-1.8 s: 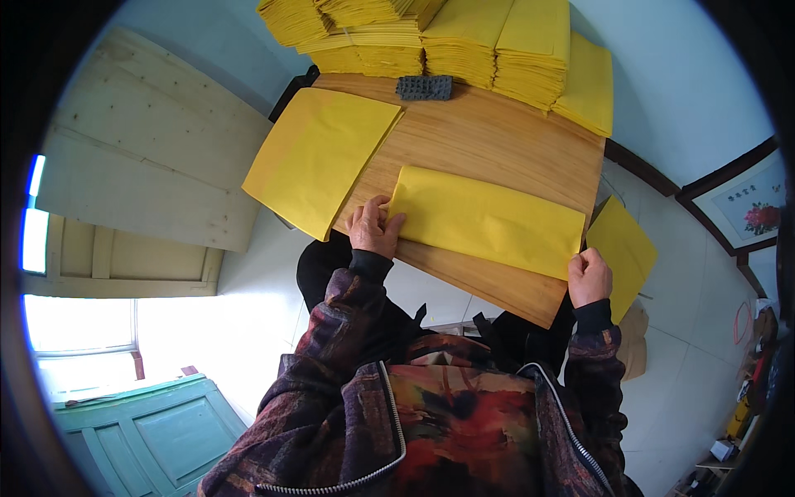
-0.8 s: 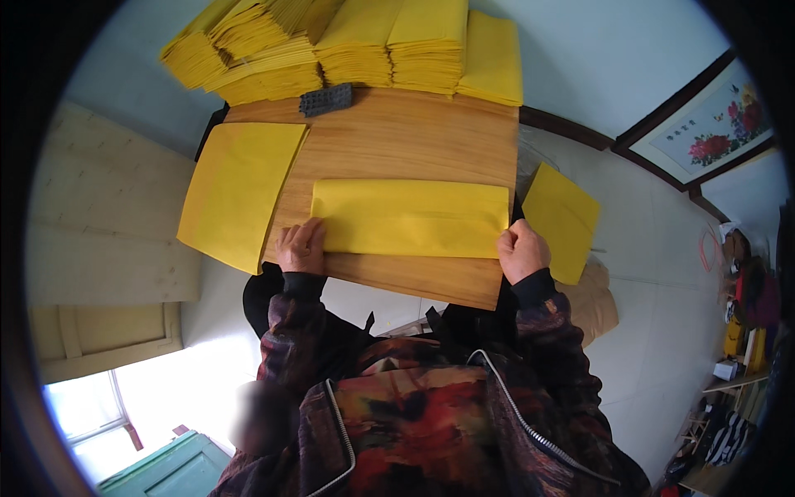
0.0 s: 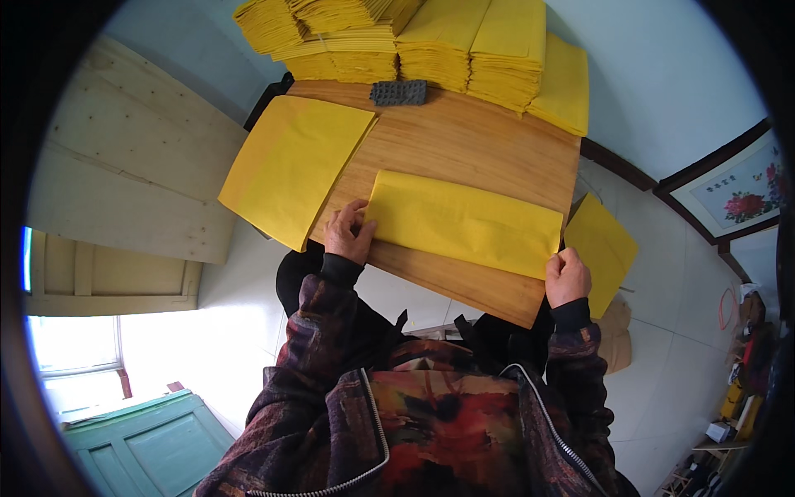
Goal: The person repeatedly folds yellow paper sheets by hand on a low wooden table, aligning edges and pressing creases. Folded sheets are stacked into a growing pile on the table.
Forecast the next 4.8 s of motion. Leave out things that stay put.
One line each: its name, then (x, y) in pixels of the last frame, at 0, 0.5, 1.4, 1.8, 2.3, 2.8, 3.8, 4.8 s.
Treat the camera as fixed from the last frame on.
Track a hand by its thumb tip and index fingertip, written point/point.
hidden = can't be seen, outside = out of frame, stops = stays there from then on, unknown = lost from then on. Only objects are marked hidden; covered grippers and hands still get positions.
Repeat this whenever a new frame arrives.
left hand: (372, 226)/(365, 207) (365, 222)/(360, 209) (368, 219)/(369, 213) (391, 223)/(395, 210) (442, 242)/(428, 197) (416, 229)/(407, 192) (420, 234)/(407, 192) (415, 206)/(397, 171)
right hand: (554, 256)/(559, 265) (548, 255)/(554, 262) (551, 251)/(554, 233) (549, 248)/(540, 226) (552, 249)/(542, 226) (398, 267)/(409, 223) (498, 232)/(518, 197) (531, 220)/(541, 196)

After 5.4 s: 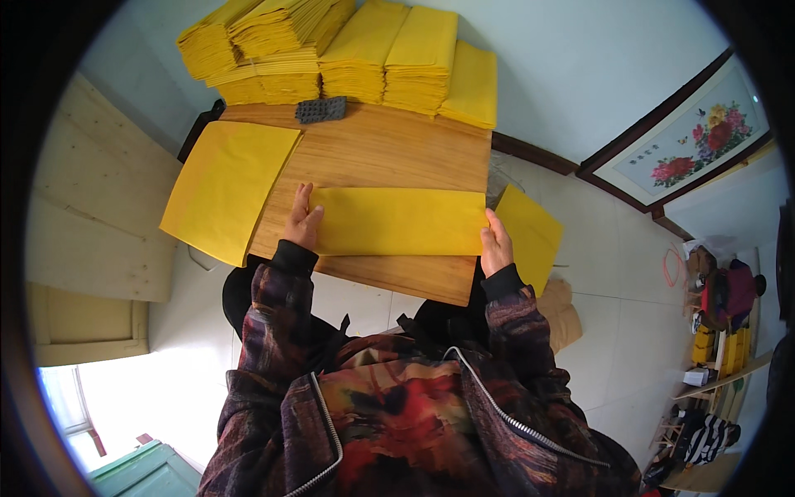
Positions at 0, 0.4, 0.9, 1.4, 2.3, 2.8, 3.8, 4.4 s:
folded yellow paper sheet: (399, 221) (399, 222) (395, 222) (395, 224) (395, 220) (405, 218) (423, 229) (411, 206)
left hand: (320, 208)/(311, 185) (351, 231)/(348, 200) (365, 235)/(347, 204) (358, 225)/(343, 192) unknown
right hand: (485, 228)/(487, 210) (467, 230)/(474, 202) (412, 231)/(416, 198) (430, 232)/(447, 197) (430, 220)/(460, 188) (362, 236)/(369, 203) (486, 228)/(476, 228) (477, 201)/(479, 199)

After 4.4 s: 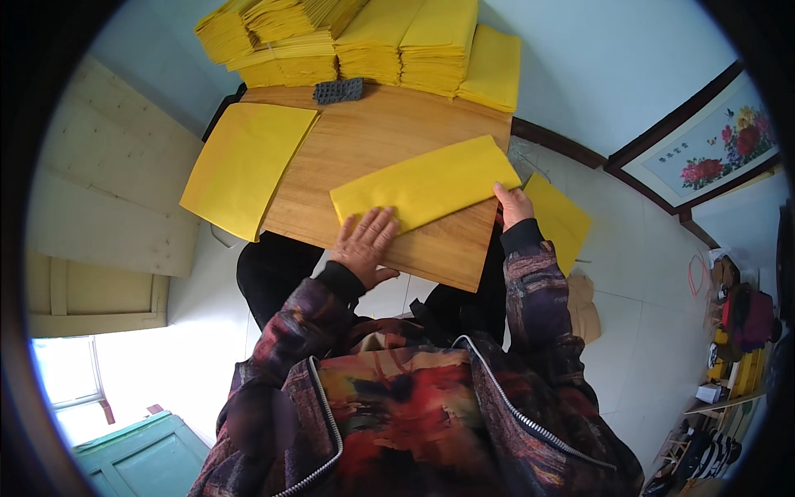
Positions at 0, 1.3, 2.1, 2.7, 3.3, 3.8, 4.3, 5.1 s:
folded yellow paper sheet: (427, 188) (415, 185) (448, 210) (452, 216) (466, 93) (452, 132) (425, 191) (423, 196)
left hand: (395, 272)/(395, 223) (384, 215)/(369, 176) (402, 235)/(398, 214) (424, 218)/(410, 212) (427, 167)/(432, 137) (426, 193)/(432, 176) (411, 195)/(412, 187) (420, 292)/(425, 244)
right hand: (496, 187)/(499, 185) (429, 188)/(442, 154) (489, 204)/(492, 202) (485, 179)/(489, 184) (528, 98)/(541, 101) (479, 177)/(486, 166) (439, 194)/(443, 197) (419, 179)/(424, 153)

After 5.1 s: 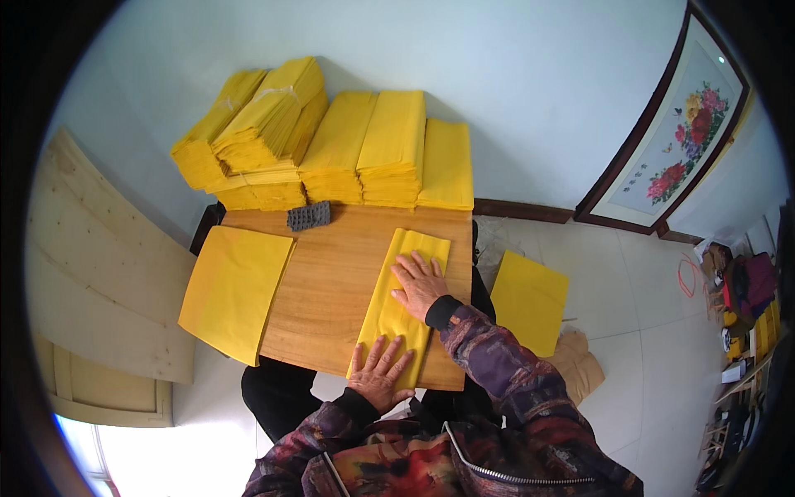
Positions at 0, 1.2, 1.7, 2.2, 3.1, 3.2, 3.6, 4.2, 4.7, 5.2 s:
folded yellow paper sheet: (401, 308) (402, 309) (402, 310) (382, 325) (367, 314) (367, 314) (371, 316) (371, 323) (370, 339) (452, 238)
left hand: (414, 394)/(411, 352) (350, 347)/(348, 339) (383, 405)/(384, 394) (317, 356)/(311, 341) (391, 383)/(384, 356) (391, 383)/(384, 357) (379, 373)/(372, 360) (369, 380)/(340, 349) (361, 400)/(354, 362) (410, 316)/(427, 274)
right hand: (396, 291)/(396, 265) (433, 325)/(436, 312) (427, 247)/(426, 229) (457, 311)/(465, 299) (437, 338)/(438, 327) (437, 338)/(438, 328) (428, 353)/(438, 348) (423, 390)/(428, 380) (409, 391)/(401, 365) (472, 328)/(468, 299)

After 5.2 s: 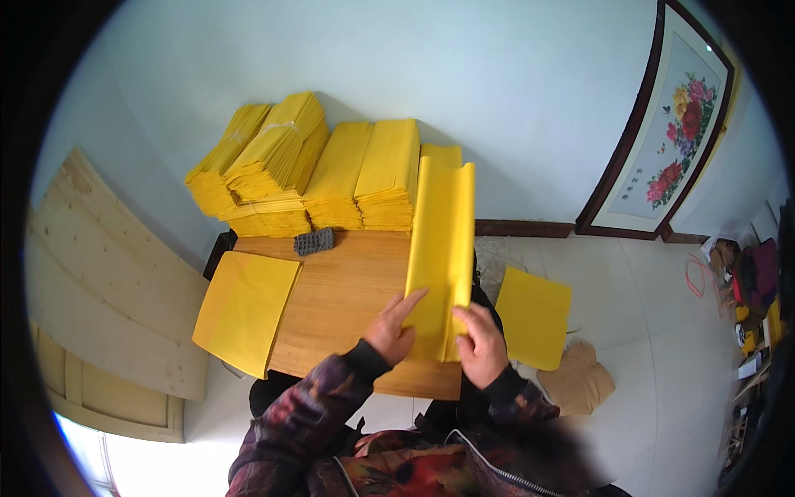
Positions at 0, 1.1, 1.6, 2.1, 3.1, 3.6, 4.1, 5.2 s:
folded yellow paper sheet: (441, 255) (443, 183) (443, 180) (441, 183) (444, 184) (444, 179) (443, 174) (433, 177)
left hand: (406, 329)/(419, 290) (427, 213)/(424, 192) (432, 228)/(431, 201) (428, 238)/(436, 218) (432, 240)/(432, 212) (442, 241)/(444, 216) (440, 233)/(443, 210) (416, 286)/(421, 256)
right hand: (464, 339)/(458, 311) (459, 219)/(457, 204) (448, 218)/(458, 199) (453, 207)/(463, 196) (464, 196)/(457, 195) (453, 213)/(461, 202) (452, 205)/(461, 198) (464, 210)/(472, 201)

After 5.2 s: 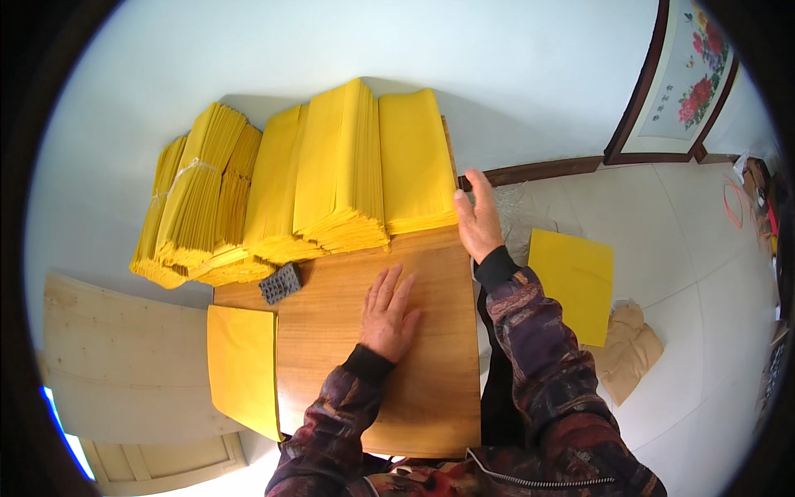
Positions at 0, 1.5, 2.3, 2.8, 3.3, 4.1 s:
dark gray perforated block: (281, 283) (281, 283) (269, 295) (250, 333) stops
left hand: (413, 312)/(411, 276) (325, 446)/(323, 446) (269, 432)/(258, 425) (256, 418)/(258, 403) (258, 420)/(262, 404) (270, 418)/(265, 401)
right hand: (458, 193)/(467, 173) (327, 385)/(327, 380) (289, 286)/(282, 272) (290, 401)/(276, 398) (297, 409)/(274, 399) (301, 415)/(285, 407)

